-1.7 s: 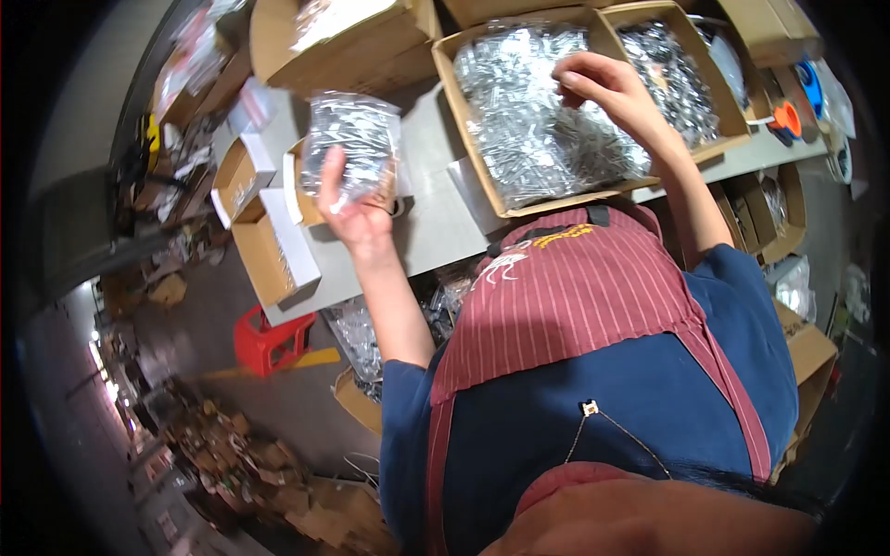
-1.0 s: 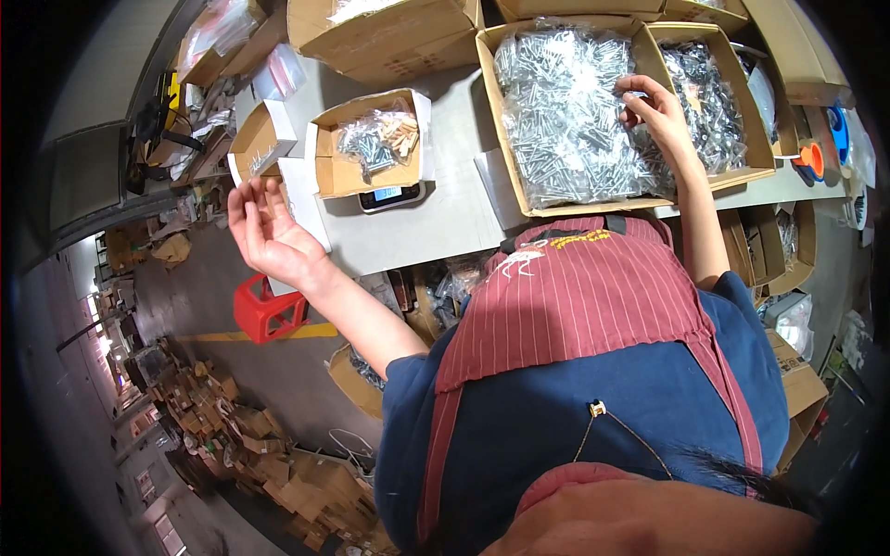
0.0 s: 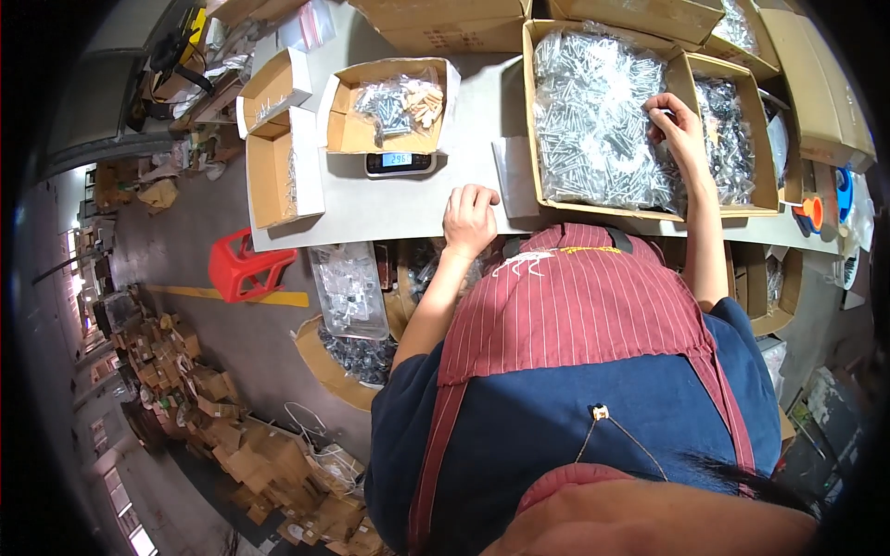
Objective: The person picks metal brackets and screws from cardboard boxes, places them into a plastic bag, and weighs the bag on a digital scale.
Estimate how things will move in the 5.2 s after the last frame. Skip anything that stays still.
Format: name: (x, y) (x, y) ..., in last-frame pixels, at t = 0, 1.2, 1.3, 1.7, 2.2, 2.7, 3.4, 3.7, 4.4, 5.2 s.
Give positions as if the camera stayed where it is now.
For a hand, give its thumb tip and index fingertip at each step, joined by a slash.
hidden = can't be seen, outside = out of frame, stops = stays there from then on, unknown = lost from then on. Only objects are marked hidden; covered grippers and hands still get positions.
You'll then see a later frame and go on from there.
large clear zip bag: (516, 175) (508, 172) (507, 172) (500, 149) (600, 148) (610, 153) (628, 233) (643, 232) (597, 183) (419, 234)
left hand: (483, 203)/(493, 200) (499, 164)/(497, 161) (495, 162)/(493, 160) (468, 141)/(471, 138) (521, 145)/(521, 140) (502, 144)/(501, 148) (593, 190)/(587, 205) (590, 187)/(593, 200) (529, 188)/(521, 193) (407, 249)/(396, 242)
right hand: (653, 111)/(646, 108) (646, 111)/(641, 106) (646, 112)/(642, 107) (657, 114)/(652, 103) (614, 133)/(606, 90) (611, 142)/(603, 140) (585, 223)/(591, 221) (605, 210)/(607, 221) (605, 200)/(608, 188) (469, 193)/(442, 192)

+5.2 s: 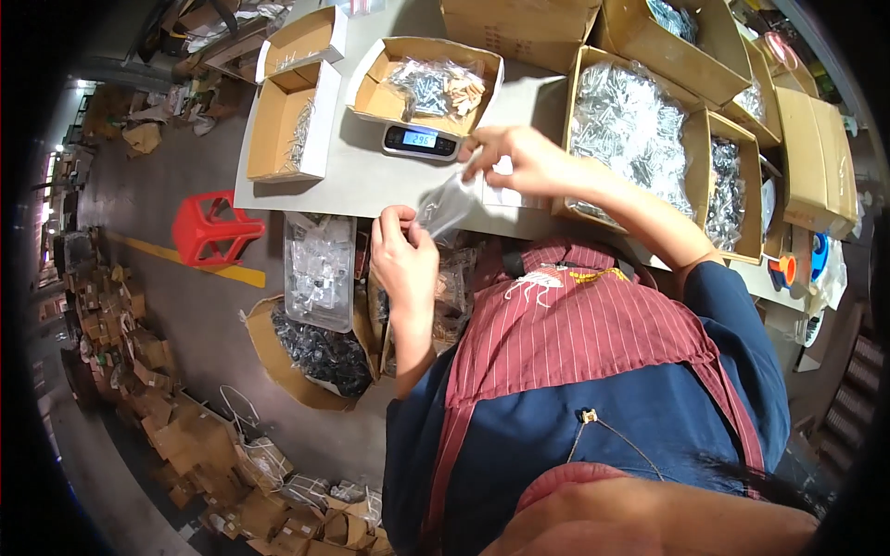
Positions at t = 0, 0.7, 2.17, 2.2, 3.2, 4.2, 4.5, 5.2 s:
clear bag of silver screws: (423, 90) (423, 90) (423, 85) (427, 86) (455, 149) (462, 170) (468, 168) hidden
large clear zip bag: (446, 206) (428, 161) (450, 185) (451, 185) (457, 164) (463, 166) (471, 163) (473, 172)
small bag of wooden dowels: (464, 90) (413, 138) (450, 205) (451, 204) hidden hidden hidden hidden
small bag of pale fittings: hidden hidden hidden hidden (445, 80) (431, 86) (464, 117) (472, 161)
left hand: (415, 226)/(407, 216) (420, 173)/(414, 172) (422, 183)/(422, 180) (421, 185)/(419, 182) (443, 174)/(438, 172) (442, 177)/(444, 176) (448, 170)/(452, 170) (450, 176)/(453, 176)
right hand: (496, 182)/(470, 175) (431, 138)/(430, 105) (440, 79)/(445, 80) (442, 71)/(447, 78) (473, 131)/(468, 132) (454, 79)/(453, 87) (484, 93)/(474, 105) (503, 173)/(474, 180)

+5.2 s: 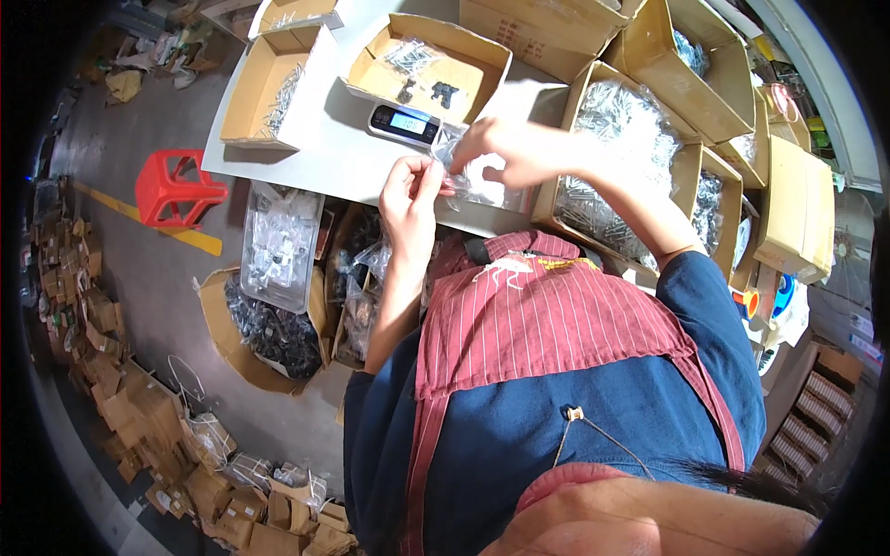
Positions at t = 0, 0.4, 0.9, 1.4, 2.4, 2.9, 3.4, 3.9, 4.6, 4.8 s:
large clear zip bag: (459, 164) (440, 170) (440, 169) (443, 172) (443, 173) (447, 184) (450, 183) (474, 183) (660, 204) (666, 222)
small bag of black parts: (445, 93) (444, 92) hidden hidden (477, 120) (471, 130) (465, 139) (460, 147) (667, 185) hidden
small packet of short screws: (409, 57) (409, 57) (405, 55) (412, 31) (463, 140) (452, 176) (453, 180) hidden hidden hidden
shallow cardboard tray: (426, 71) (426, 71) (426, 71) (426, 71) (426, 71) (426, 71) (426, 71) (442, 93) stops
left hand: (435, 165)/(437, 164) (407, 169)/(413, 173) (406, 167)/(411, 171) (405, 168)/(409, 171) (412, 167)/(415, 168) (421, 173)/(422, 174) (426, 174)/(427, 177) (455, 177)/(455, 178) (627, 197)/(621, 183) (655, 188)/(654, 181)
right hand: (490, 169)/(458, 172) (443, 92)/(451, 73) (431, 60)/(410, 32) (424, 47)/(423, 20) (469, 139)/(444, 135) (461, 165)/(432, 170) (463, 170)/(441, 159) (462, 175)/(462, 143) (702, 196)/(659, 141) (684, 216)/(668, 183)

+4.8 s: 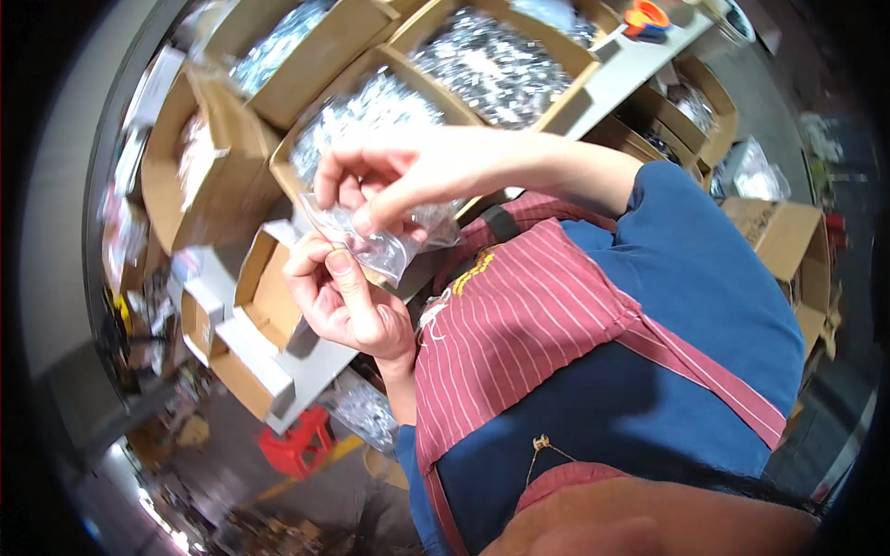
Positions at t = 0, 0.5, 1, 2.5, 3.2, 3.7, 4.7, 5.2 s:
large clear zip bag: (382, 236) (404, 171) (418, 196) (422, 188) (415, 182) stops
left hand: (328, 255)/(326, 248) (354, 213)/(353, 211) (389, 210)/(369, 201) (386, 212)/(384, 213) (388, 205)/(383, 206) (384, 210)/(377, 207) (375, 209)/(369, 205) (380, 208)/(369, 204)
right hand: (363, 232)/(337, 215) (441, 134)/(418, 115) (401, 128)/(368, 130) outside outside outside outside outside

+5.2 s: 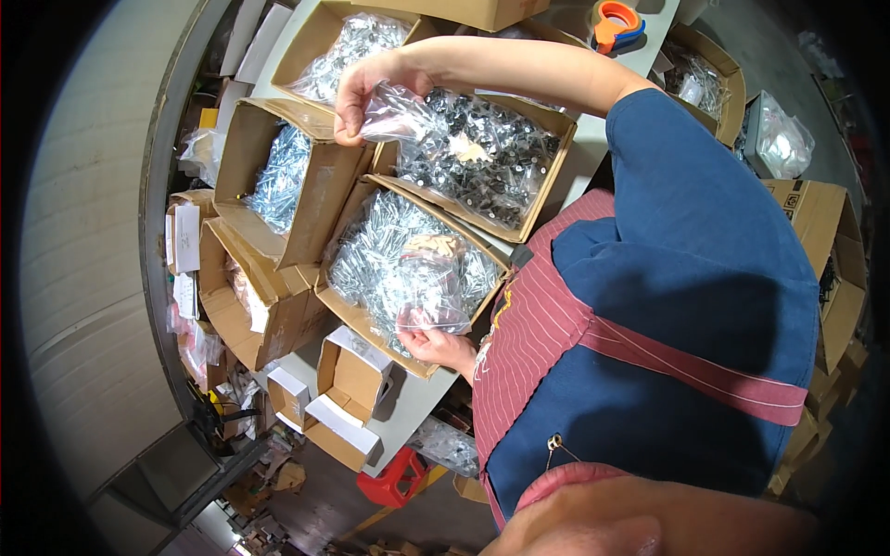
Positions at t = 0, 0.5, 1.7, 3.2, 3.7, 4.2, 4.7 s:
large clear zip bag: (431, 282) (432, 283) (419, 293) (434, 295) (428, 302) (427, 307) (428, 276)
small bag of metal brackets: (399, 115) (407, 134) (436, 297) hidden hidden hidden hidden
left hand: (413, 313)/(405, 309) (416, 312)/(408, 309) (406, 318)/(398, 305) (403, 274)/(396, 270) (405, 275)/(403, 274) (405, 274)/(403, 275) (373, 255)/(375, 256)
right hand: (346, 135)/(361, 137) (360, 143)/(379, 149) (482, 314)/(446, 302) (453, 271)/(446, 262) (423, 264)/(403, 260) (429, 272)/(413, 262) (454, 209)/(448, 198)

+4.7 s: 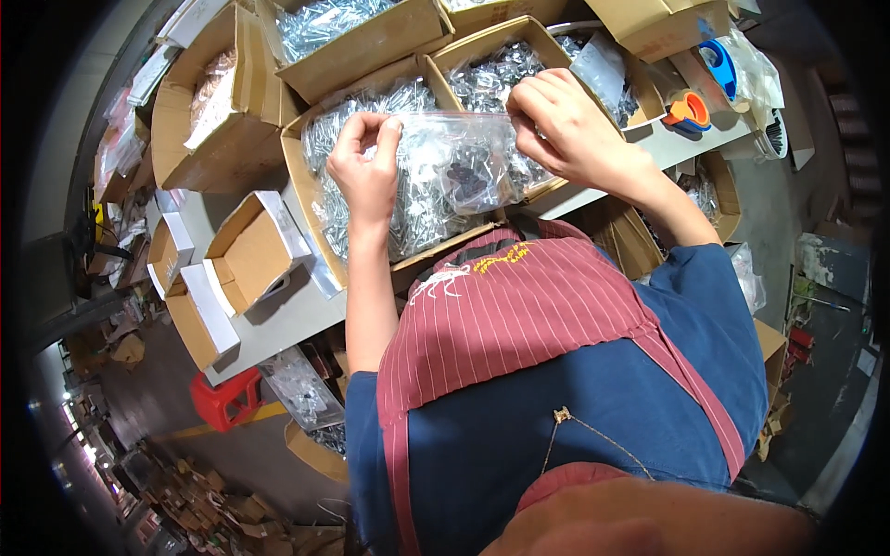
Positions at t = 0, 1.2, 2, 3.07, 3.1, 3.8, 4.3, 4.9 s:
large clear zip bag: (456, 164) (345, 361) (402, 342) (371, 362) stops
small bag of black parts: (467, 181) (361, 354) hidden hidden hidden hidden hidden hidden
small empty zip bag: hidden hidden hidden (325, 277) (325, 277) (326, 281) (357, 253) (414, 259)
left hand: (391, 121)/(389, 125) (369, 357)/(356, 341) (434, 369)/(441, 357) (294, 284)/(292, 272) (292, 273)/(290, 261) (316, 291)/(329, 300) (363, 261)/(364, 271) (408, 223)/(413, 231)
right hand: (519, 126)/(525, 112) (379, 170)/(368, 170) (401, 143)/(392, 145) (479, 143)/(465, 139) (480, 144)/(466, 140) (484, 150)/(467, 144) (379, 240)/(386, 233) (413, 242)/(430, 231)

